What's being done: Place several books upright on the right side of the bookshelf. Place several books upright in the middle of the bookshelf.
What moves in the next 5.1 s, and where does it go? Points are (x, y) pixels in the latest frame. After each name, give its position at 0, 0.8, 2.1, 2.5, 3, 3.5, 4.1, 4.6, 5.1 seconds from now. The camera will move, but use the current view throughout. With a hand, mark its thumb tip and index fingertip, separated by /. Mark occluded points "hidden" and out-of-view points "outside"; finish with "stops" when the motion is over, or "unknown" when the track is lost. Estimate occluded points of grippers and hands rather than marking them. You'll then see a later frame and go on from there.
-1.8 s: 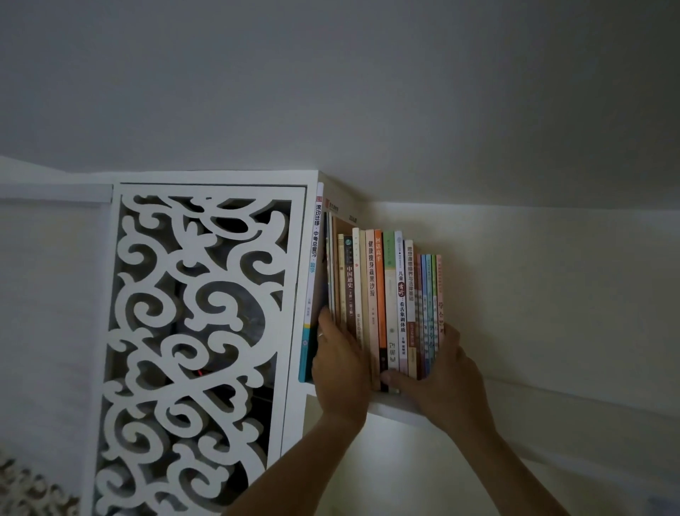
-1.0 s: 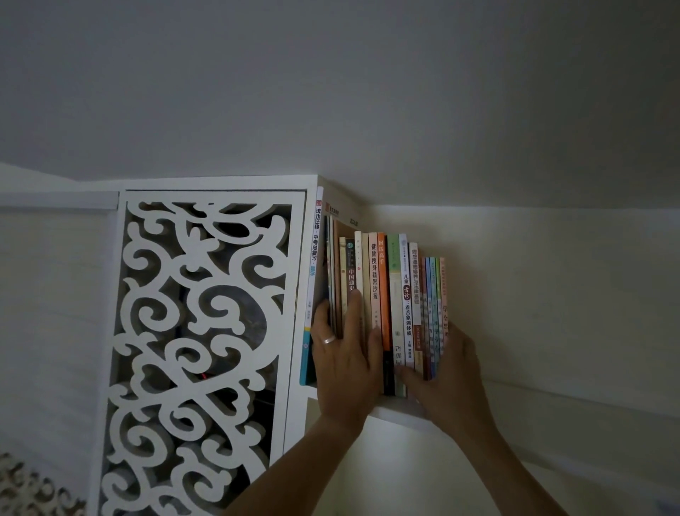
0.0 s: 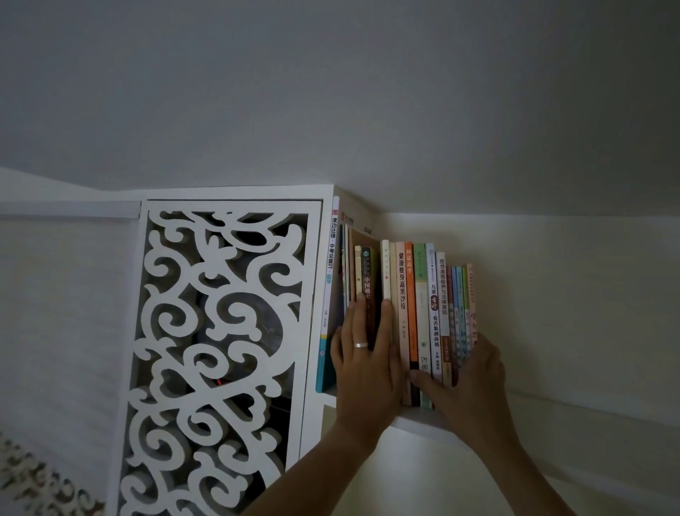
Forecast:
thick olive book with dark brown spine: (370, 298) (370, 298) (378, 345) (377, 337) (366, 288) (379, 298) (378, 306) (385, 287) (439, 282)
bunch of thin colorful books: (462, 317) (458, 318) (456, 318) (456, 318) (456, 318) (455, 321) (453, 324) (473, 326) (491, 323)
left hand: (400, 344)/(381, 304) (399, 346)/(370, 315) (370, 277)/(363, 242) (378, 280)/(365, 249) (369, 293)/(356, 281) (381, 287)/(366, 271) (371, 282)/(361, 276) (378, 264)/(367, 259) (431, 254)/(419, 254)
right hand: (410, 377)/(464, 330) (406, 379)/(462, 330) (407, 376)/(458, 329) (412, 366)/(459, 329) (446, 341)/(457, 331) (451, 347)/(458, 334) (448, 349)/(478, 338) (437, 366)/(500, 328) (475, 356)/(511, 356)

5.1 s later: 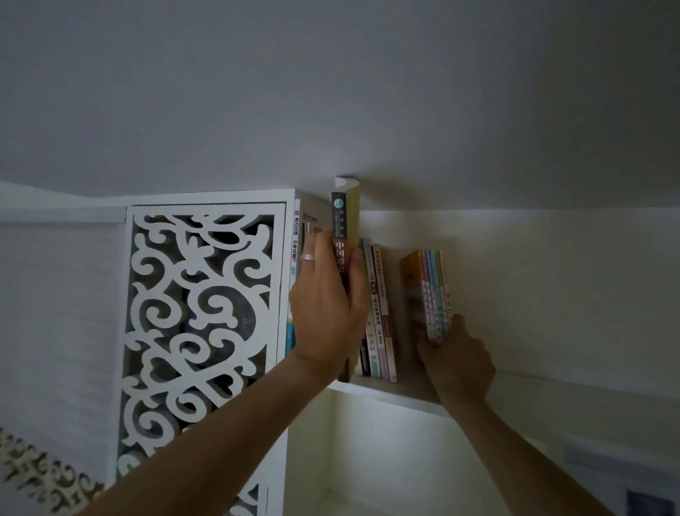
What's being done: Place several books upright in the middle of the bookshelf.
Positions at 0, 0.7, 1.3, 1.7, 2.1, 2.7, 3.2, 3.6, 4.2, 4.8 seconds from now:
thick olive book with dark brown spine: (345, 266) (441, 294) (392, 301) (395, 303) (386, 300) (386, 309) (387, 304) (406, 303) (392, 301) (385, 307)
bunch of thin colorful books: (431, 303) (451, 306) (470, 308) (440, 304) (398, 303) (388, 305) (380, 298) (393, 295) (374, 291) (376, 304)
bunch of orange, green and white-spined books: (375, 314) (375, 314) (375, 314) (375, 314) (375, 314) (375, 314) (362, 304) (363, 304) (350, 299) (337, 297)
left hand: (353, 246)/(347, 246) (398, 271)/(388, 257) (387, 283)/(372, 265) (392, 303)/(380, 278) (386, 295)/(382, 283) (362, 309)/(354, 285) (354, 304)/(345, 275) (360, 307)/(352, 281) (353, 306)/(348, 272) (348, 300)/(329, 275)
right hand: (417, 332)/(448, 330) (465, 351)/(485, 345) (448, 343)/(487, 341) (424, 339)/(458, 332) (402, 341)/(421, 330) (385, 361)/(414, 329) (368, 346)/(422, 294) (383, 339)/(430, 294) (361, 349)/(418, 306) (362, 345)/(418, 307)

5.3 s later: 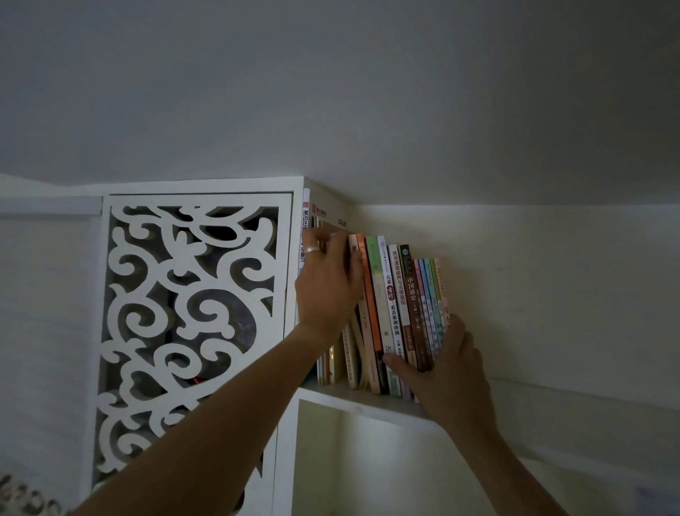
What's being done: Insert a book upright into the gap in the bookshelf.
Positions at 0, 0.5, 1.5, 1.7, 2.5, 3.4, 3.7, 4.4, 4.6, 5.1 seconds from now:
cream and green paperback: (357, 335) (345, 275) (347, 287) (345, 287) (327, 349) (344, 273) (352, 277) (350, 316) stops
left hand: (356, 246)/(351, 242) (344, 258)/(328, 249) (351, 297)/(344, 314) (353, 281)/(355, 309) (375, 404)/(366, 371) (369, 278)/(352, 287) (366, 288)/(344, 270) (367, 348)/(353, 330) (366, 351)/(356, 334) (372, 360)/(370, 337)
right hand: (384, 360)/(444, 317) (383, 360)/(445, 316) (338, 406)/(353, 335) (344, 369)/(356, 321) (321, 314)/(334, 316) (416, 339)/(439, 315) (417, 343)/(444, 316) (415, 342)/(444, 318) (415, 344)/(444, 319) (415, 344)/(449, 321)

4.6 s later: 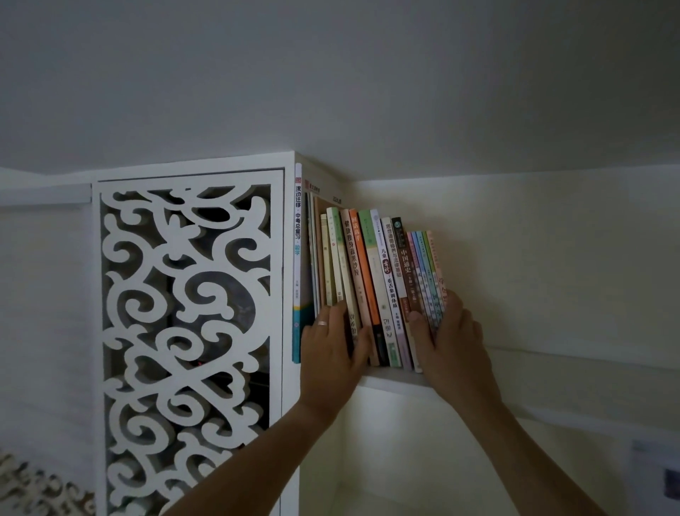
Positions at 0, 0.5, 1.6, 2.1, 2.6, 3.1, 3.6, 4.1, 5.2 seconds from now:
thick olive book with dark brown spine: (408, 289) (408, 289) (408, 289) (408, 289) (403, 270) (438, 268) (445, 267) (444, 270) (435, 269)
cream and green paperback: (344, 287) (346, 287) (380, 309) (321, 319) (286, 307) (348, 300) (382, 286) (355, 287) (351, 273)
bunch of thin colorful books: (428, 284) (428, 284) (428, 284) (428, 284) (411, 263) (458, 260) (470, 255) (468, 260) (461, 262)
bunch of orange, green and white-spined books: (378, 289) (378, 289) (378, 289) (378, 289) (362, 278) (406, 271) (421, 270) (419, 275) (410, 275)
left hand: (365, 324)/(354, 309) (371, 332)/(369, 311) (333, 268)/(325, 250) (299, 299)/(302, 294) (260, 284)/(264, 276) (338, 274)/(337, 254) (387, 264)/(386, 257) (351, 284)/(350, 258) (356, 269)/(336, 245)
right hand: (414, 315)/(443, 290) (414, 315)/(447, 292) (437, 269)/(418, 272) (405, 290)/(446, 264) (353, 312)/(430, 260) (382, 297)/(465, 263) (404, 274)/(471, 265) (383, 294)/(469, 263) (379, 300)/(452, 264)

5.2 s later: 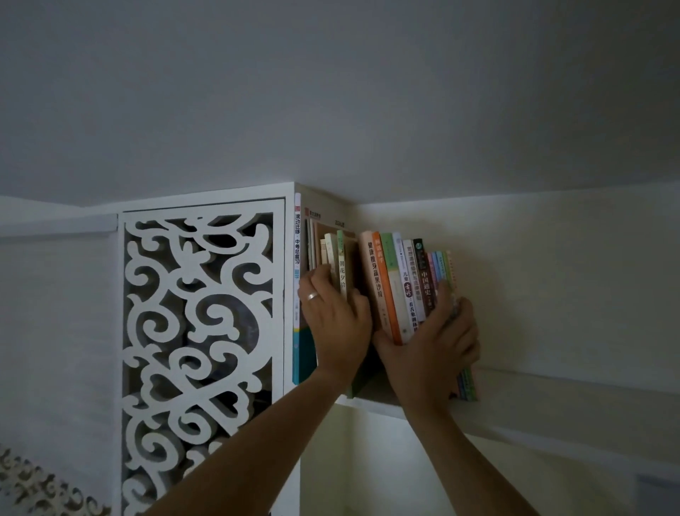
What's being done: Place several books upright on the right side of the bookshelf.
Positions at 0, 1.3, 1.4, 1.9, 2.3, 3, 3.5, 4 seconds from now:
thick olive book with dark brown spine: (427, 293) (390, 306) stops
pale yellow paperback: (324, 253) (324, 253) (324, 253) (324, 253) (324, 253) (316, 335) (309, 263) (319, 284)
bunch of thin colorful books: (446, 287) (410, 306) stops
bunch of orange, green and white-spined books: (397, 300) (361, 305) stops
left hand: (352, 292)/(333, 269) (356, 302)/(344, 268) (366, 301)/(343, 265) (379, 310)/(351, 271) (383, 331)/(353, 283) (336, 259)/(324, 236) (325, 267)/(317, 252) (341, 301)/(323, 276)
right hand: (375, 323)/(447, 286) (365, 373)/(422, 316) (374, 378)/(420, 314) (388, 371)/(422, 308) (380, 386)/(412, 308) (378, 381)/(418, 312) (376, 380)/(421, 313) (378, 375)/(421, 310)

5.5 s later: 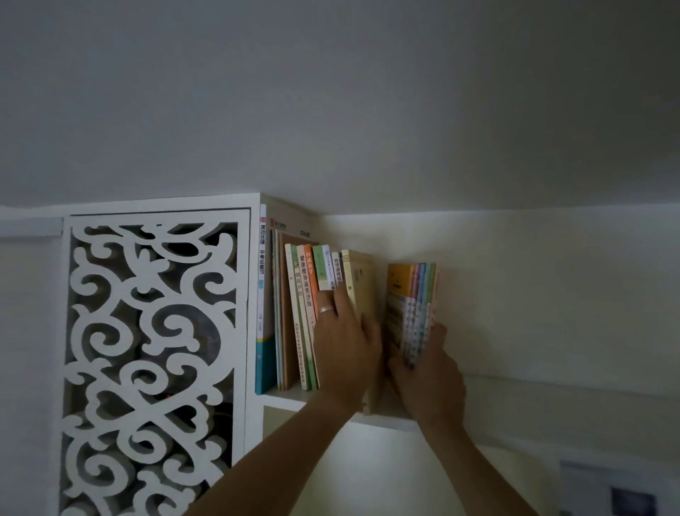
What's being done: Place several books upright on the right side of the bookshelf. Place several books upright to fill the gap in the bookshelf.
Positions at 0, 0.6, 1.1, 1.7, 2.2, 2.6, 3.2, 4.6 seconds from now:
pale yellow paperback: (360, 314) (363, 327) (369, 331) (469, 319) (369, 295) (369, 297) (362, 322) (362, 322)
bunch of thin colorful books: (413, 314) (404, 316) (442, 318) (551, 315) (517, 325) (503, 327) (378, 318) (410, 324)
left hand: (366, 313)/(343, 284) (353, 339)/(376, 329) (357, 337)/(373, 328) (438, 281)/(427, 277) (366, 291)/(362, 290) (378, 332)/(384, 301) (367, 319)/(355, 282) (378, 340)/(353, 292)
right hand: (391, 351)/(426, 328) (387, 351)/(421, 323) (422, 341)/(465, 321) (507, 354)/(556, 334) (498, 349)/(542, 330) (484, 350)/(525, 329) (369, 337)/(389, 307) (398, 358)/(414, 336)

